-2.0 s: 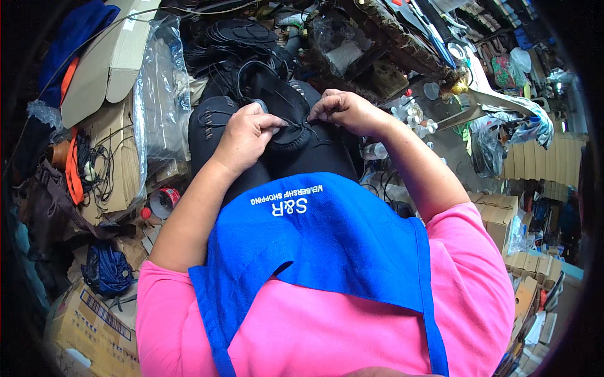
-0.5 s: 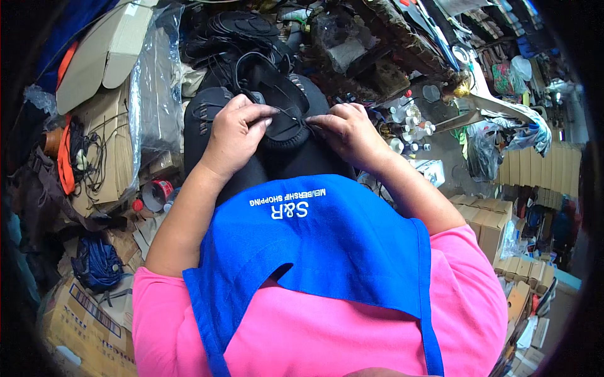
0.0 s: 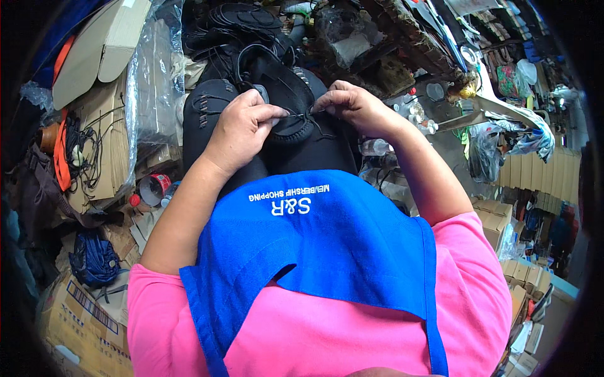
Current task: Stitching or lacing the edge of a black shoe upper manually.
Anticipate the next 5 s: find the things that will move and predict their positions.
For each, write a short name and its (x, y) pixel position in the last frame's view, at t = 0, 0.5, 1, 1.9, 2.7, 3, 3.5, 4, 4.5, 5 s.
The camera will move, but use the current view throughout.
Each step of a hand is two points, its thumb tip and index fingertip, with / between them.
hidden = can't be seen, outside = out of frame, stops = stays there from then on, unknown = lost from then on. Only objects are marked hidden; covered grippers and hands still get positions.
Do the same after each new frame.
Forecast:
metal needle with black thread: (309, 113) (309, 113) (309, 113) (308, 115) (310, 113) (321, 107) (321, 101) (365, 99) (374, 61) (330, 88)
metal needle with black thread: (293, 115) (291, 115) (295, 114) (289, 118) (287, 114) (286, 115) (289, 115) (181, 137) hidden hidden
left hand: (272, 121)/(282, 114) (269, 120)/(280, 114) (277, 115)/(286, 109) (273, 128)/(278, 116) (276, 120)/(276, 116) (276, 117)/(276, 111) (280, 118)/(278, 114) (171, 145)/(179, 137) (118, 116)/(130, 119) (242, 108)/(245, 89)
right hand: (332, 112)/(315, 111) (326, 107)/(315, 109) (332, 115)/(311, 111) (320, 124)/(310, 112) (319, 115)/(321, 112) (329, 124)/(333, 118) (332, 109)/(329, 100) (369, 118)/(369, 111) (391, 59)/(379, 58) (348, 95)/(343, 86)

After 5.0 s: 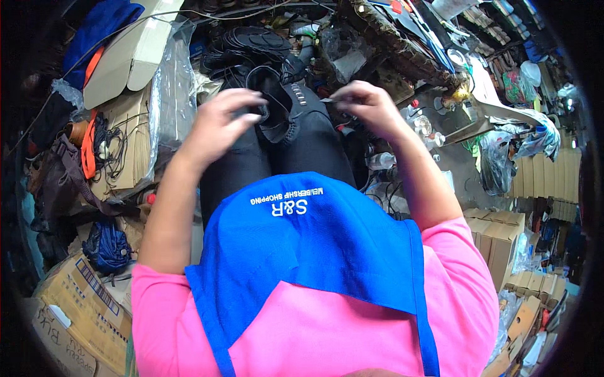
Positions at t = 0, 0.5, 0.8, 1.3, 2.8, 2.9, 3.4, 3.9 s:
black shoe upper: (272, 104) (277, 102) (277, 102) (278, 103) (274, 105) (274, 105) (275, 101) (252, 87)
metal needle with black thread: (326, 100) (309, 119) (305, 128) (306, 128) (362, 144) (363, 146) hidden hidden
left hand: (246, 118)/(250, 102) (291, 123)/(294, 117) (289, 128)/(297, 121) (286, 136)/(302, 126) (205, 77)/(207, 100) (202, 77)/(210, 99) (256, 88)/(238, 89) (213, 80)/(208, 85)
right hand: (343, 105)/(337, 98) (317, 121)/(309, 114) (313, 134)/(309, 126) (320, 133)/(311, 130) (359, 147)/(366, 151) (368, 140)/(367, 140) (296, 120)/(293, 94) (281, 121)/(294, 119)

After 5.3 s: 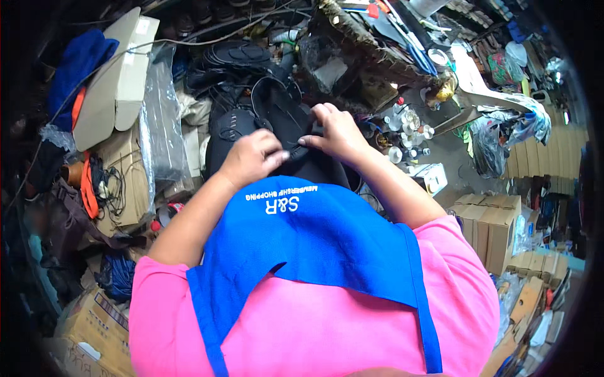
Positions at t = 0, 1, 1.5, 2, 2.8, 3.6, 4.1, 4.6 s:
metal needle with black thread: hidden hidden hidden hidden hidden (284, 144) (298, 145) (299, 146)
left hand: (283, 154)/(279, 146) (302, 138)/(308, 134) (298, 138)/(310, 134) (301, 138)/(311, 135) (299, 145)/(311, 137) (273, 147)/(276, 140) (284, 149)/(289, 143) (284, 148)/(292, 143)
right hand: (301, 136)/(317, 130) (330, 150)/(319, 140) (331, 148)/(321, 140) (331, 144)/(320, 138) (324, 149)/(317, 145) (328, 162)/(312, 148) (325, 146)/(312, 144) (326, 151)/(311, 145)

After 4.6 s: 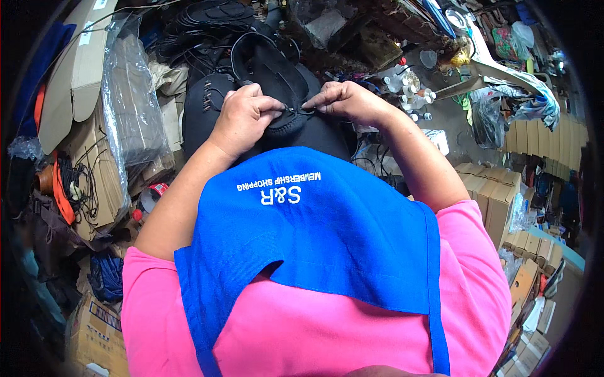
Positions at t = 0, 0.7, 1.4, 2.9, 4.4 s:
left hand: (271, 112)/(280, 106) (274, 117)/(275, 108) (278, 117)/(276, 107) (277, 114)/(275, 108) (273, 112)/(279, 93)
right hand: (321, 114)/(303, 108) (310, 116)/(301, 106) (305, 118)/(299, 108) (321, 109)/(315, 103) (315, 99)/(309, 94)

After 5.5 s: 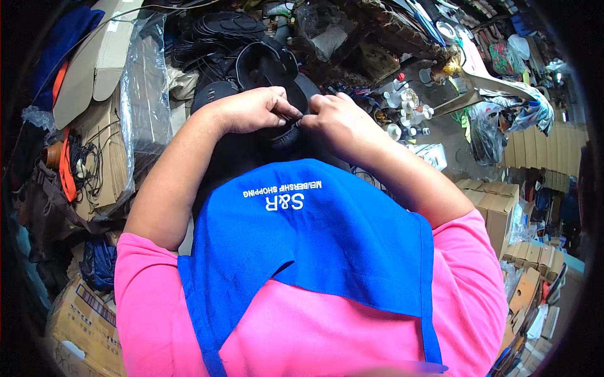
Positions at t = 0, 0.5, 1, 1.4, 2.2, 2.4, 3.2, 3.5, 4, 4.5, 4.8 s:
metal needle with black thread: (299, 121) (291, 122) (299, 115) (306, 123) (367, 117) hidden hidden hidden (342, 106) (303, 116) (304, 118)
metal needle with black thread: hidden hidden (279, 118) (258, 136) (186, 67) hidden hidden hidden hidden hidden hidden
left hand: (281, 127)/(299, 119) (279, 116)/(282, 97) (274, 118)/(286, 108) (250, 149)/(250, 129) (168, 60)/(182, 79) (193, 59)/(195, 65) (257, 76)/(255, 63) (293, 109)/(298, 95) (288, 108)/(289, 101) (281, 114)/(295, 109) (288, 114)/(301, 109)
right hand: (316, 131)/(308, 126) (306, 125)/(297, 119) (308, 121)/(303, 115) (316, 121)/(316, 122) (379, 116)/(361, 114) (341, 105)/(336, 74) (292, 118)/(306, 110) (302, 131)/(315, 127) (349, 126)/(360, 132) (330, 126)/(313, 117) (329, 128)/(316, 119)

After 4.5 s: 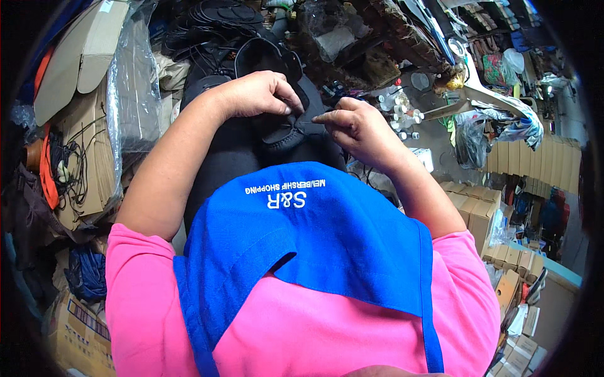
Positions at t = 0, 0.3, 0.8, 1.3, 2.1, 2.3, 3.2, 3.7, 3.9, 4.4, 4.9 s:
metal needle with black thread: hidden hidden hidden hidden (274, 133) (284, 118) (291, 124) stops
left hand: (285, 116)/(300, 112) (292, 116)/(305, 112) (295, 116)/(309, 112) (289, 121)/(306, 112) (260, 136)/(265, 129) (268, 127)/(274, 120) (271, 126)/(280, 123) (270, 129)/(281, 124) (270, 128)/(280, 123) (273, 128)/(283, 126) (271, 127)/(280, 121)
right hand: (336, 133)/(319, 122) (335, 135)/(322, 124) (335, 131)/(320, 120) (325, 128)/(314, 120) (325, 142)/(308, 130) (328, 135)/(309, 125) (326, 129)/(308, 123) (324, 128)/(309, 122) (325, 128)/(309, 123) (326, 129)/(309, 123) (329, 136)/(310, 129)

